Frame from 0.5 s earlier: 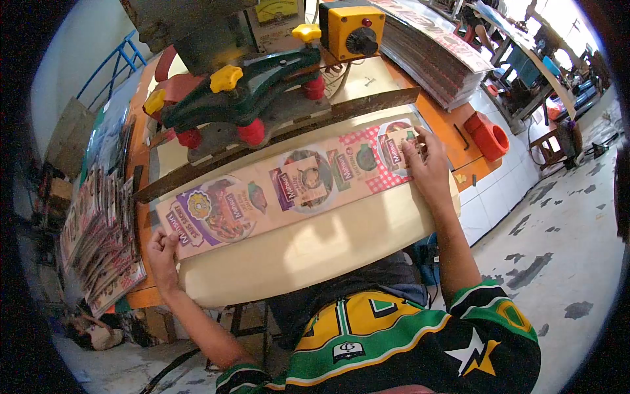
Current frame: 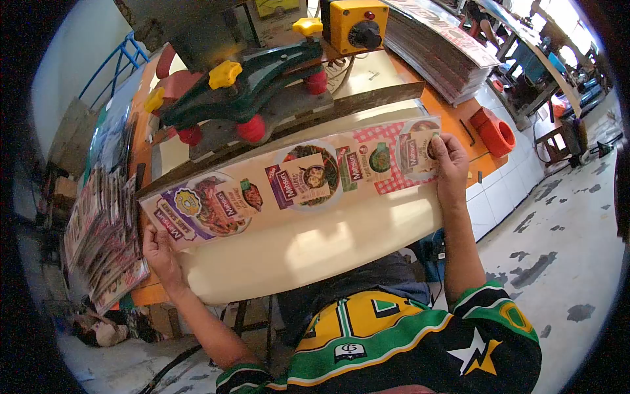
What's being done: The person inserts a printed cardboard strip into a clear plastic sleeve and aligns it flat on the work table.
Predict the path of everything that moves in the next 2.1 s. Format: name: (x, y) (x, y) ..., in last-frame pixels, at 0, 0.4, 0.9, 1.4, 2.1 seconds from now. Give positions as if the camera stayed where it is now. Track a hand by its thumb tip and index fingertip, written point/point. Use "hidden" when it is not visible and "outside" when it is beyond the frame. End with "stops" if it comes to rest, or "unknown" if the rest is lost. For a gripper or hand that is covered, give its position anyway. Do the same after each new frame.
printed cardboard strip in clear plastic sleeve: (293, 182) (282, 190) (254, 213) (264, 190) (285, 182)
left hand: (163, 226)/(165, 229) (146, 233)/(150, 221) (135, 243)/(139, 221) (141, 231)/(143, 219) (147, 236)/(148, 219)
right hand: (436, 138)/(429, 139) (434, 141)/(426, 146) (425, 134)/(408, 131) (433, 135)/(416, 134) (446, 134)/(430, 126)

